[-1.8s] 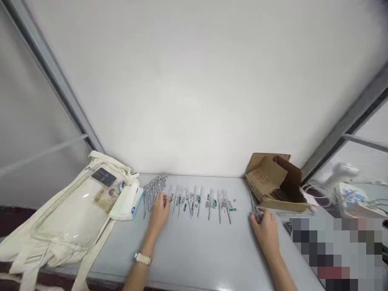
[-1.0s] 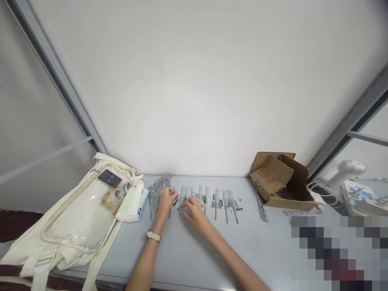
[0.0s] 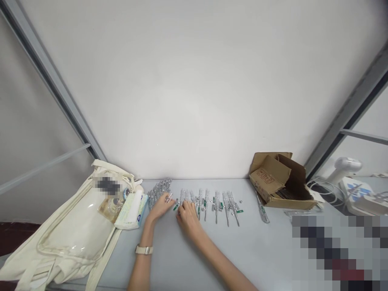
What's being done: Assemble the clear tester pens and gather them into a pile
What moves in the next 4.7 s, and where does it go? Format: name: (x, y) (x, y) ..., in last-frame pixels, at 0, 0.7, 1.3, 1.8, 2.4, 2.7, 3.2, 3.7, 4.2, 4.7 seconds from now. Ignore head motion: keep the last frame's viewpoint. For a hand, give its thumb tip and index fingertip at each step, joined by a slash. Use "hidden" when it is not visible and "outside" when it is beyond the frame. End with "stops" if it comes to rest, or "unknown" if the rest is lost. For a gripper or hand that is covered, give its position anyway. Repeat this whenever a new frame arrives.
clear tester pen body: (168, 199) (176, 202) (185, 204) (184, 203) (184, 203) (184, 203) (180, 200) (185, 204) (186, 207) (188, 207)
green pen clip: (176, 208) (194, 207) (195, 204) (195, 203) (195, 204) (195, 205) (196, 199) (196, 199) (194, 203) (194, 205)
right hand: (181, 213)/(178, 214) (195, 206)/(195, 204) (199, 203)/(194, 202) (199, 204)/(195, 203) (198, 205)/(197, 204) (199, 205)/(196, 204) (203, 201)/(200, 200) (203, 201)/(200, 200) (201, 204)/(198, 203) (199, 204)/(196, 203)

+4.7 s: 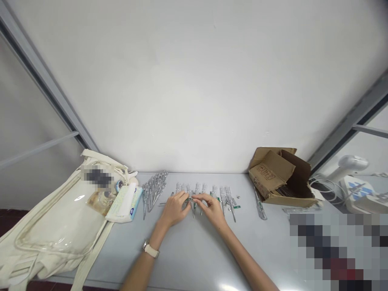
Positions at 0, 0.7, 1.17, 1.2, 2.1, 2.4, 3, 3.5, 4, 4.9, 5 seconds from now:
clear tester pen body: (183, 202) (182, 203) (160, 189) (160, 189) (167, 194) (170, 192) (179, 197) (182, 201) (182, 201) (169, 195) (169, 195)
small metal pen cap: hidden hidden (172, 195) (172, 195) (172, 194) (177, 190) (189, 197) hidden hidden hidden hidden
left hand: (188, 202)/(189, 203) (189, 201)/(190, 203) (164, 184)/(168, 186) (164, 184)/(167, 186) (171, 193)/(169, 197) (178, 190)/(176, 192) (190, 197)/(189, 199) (192, 199)/(188, 205) (187, 200)/(187, 204) (172, 197)/(173, 197) (172, 197)/(172, 197)
right hand: (195, 199)/(192, 198) (196, 199)/(193, 197) (200, 197)/(195, 196) (200, 197)/(195, 196) (197, 202)/(192, 201) (197, 202)/(192, 199) (195, 199)/(193, 197) (197, 197)/(195, 196) (193, 204)/(187, 198) (210, 187)/(194, 188) (209, 188)/(193, 189)

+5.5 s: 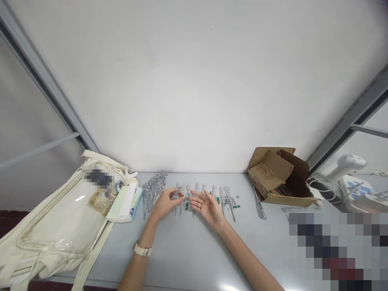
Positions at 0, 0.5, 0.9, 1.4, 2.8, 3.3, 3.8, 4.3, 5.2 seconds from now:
clear tester pen body: (176, 196) (180, 198) (181, 198) (184, 202) (186, 203) (186, 206) (188, 209) (188, 207) (187, 200)
left hand: (184, 196)/(183, 197) (191, 200)/(190, 202) (192, 199)/(190, 201) (189, 200)/(188, 203) (191, 204)/(189, 207) (190, 206)/(188, 211) (190, 211)/(193, 211) (193, 213)/(194, 198) (194, 203)/(190, 202)
right hand: (203, 190)/(192, 192) (193, 202)/(191, 201) (193, 201)/(192, 199) (197, 197)/(196, 197) (195, 199)/(191, 199) (195, 202)/(191, 199) (195, 208)/(189, 204) (196, 207)/(193, 207) (201, 197)/(195, 197)

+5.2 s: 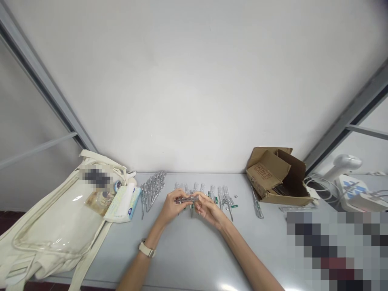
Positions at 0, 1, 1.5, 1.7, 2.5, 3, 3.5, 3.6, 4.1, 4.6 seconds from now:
clear tester screwdriver with green clip: (256, 206) (256, 206) (256, 206) (256, 206) (256, 206) (256, 206) (256, 206) (256, 206) (256, 201) (240, 205)
clear tester pen body: (185, 200) (189, 201) (187, 201) (188, 202) (188, 201) (190, 205) (189, 203) (190, 202) (177, 203) (175, 202)
left hand: (193, 202)/(189, 202) (194, 203)/(192, 203) (195, 206)/(188, 205) (195, 204)/(190, 203) (195, 204)/(188, 203) (195, 202)/(197, 209) (195, 206)/(191, 205) (195, 204)/(192, 203) (180, 196)/(180, 207) (178, 193)/(179, 205)
right hand: (199, 197)/(193, 197) (201, 199)/(197, 203) (201, 200)/(193, 201) (201, 199)/(195, 202) (200, 199)/(194, 200) (203, 202)/(198, 205) (202, 200)/(197, 203) (202, 198)/(195, 199) (254, 202)/(256, 198) (238, 206)/(233, 197)

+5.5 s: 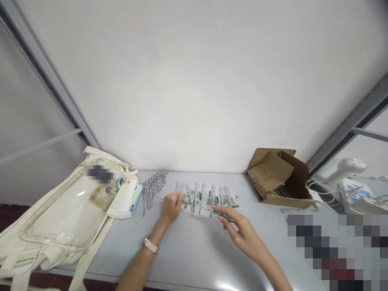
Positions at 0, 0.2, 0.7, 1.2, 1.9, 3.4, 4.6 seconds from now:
clear tester screwdriver with green clip: (213, 211) (213, 211) (217, 215) (219, 214) (253, 202) (262, 207) (262, 207)
clear tester pen body: (177, 200) (178, 201) (179, 205) (181, 205) (168, 188) hidden hidden
clear tester pen body: (178, 187) (178, 187) (178, 187) (178, 187) (178, 187) (171, 191) (172, 191)
left hand: (181, 193)/(181, 205) (183, 195)/(180, 208) (185, 199)/(181, 210) (187, 199)/(186, 210) (171, 188)/(172, 185) (174, 190)/(172, 191) (179, 194)/(174, 196)
right hand: (221, 218)/(212, 208) (221, 217)/(213, 209) (219, 214)/(216, 217) (226, 215)/(220, 212) (255, 209)/(252, 200) (188, 201)/(182, 200) (185, 201)/(181, 199)

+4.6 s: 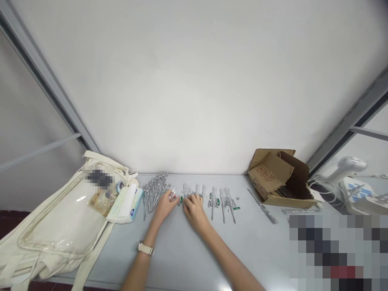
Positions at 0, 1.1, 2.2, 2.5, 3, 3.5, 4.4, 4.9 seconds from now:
clear tester pen body: (172, 195) (176, 200) (179, 215) (179, 209) (178, 204) (181, 202) (176, 199) (180, 210)
left hand: (179, 197)/(175, 199) (181, 195)/(178, 195) (187, 199)/(187, 199) (184, 196)/(184, 195) (183, 194)/(182, 195) (185, 199)/(181, 198) (182, 192)/(180, 194) (189, 194)/(189, 192)
right hand: (186, 203)/(182, 202) (185, 206)/(182, 204) (188, 202)/(185, 201) (191, 201)/(188, 200) (194, 200)/(193, 197) stops

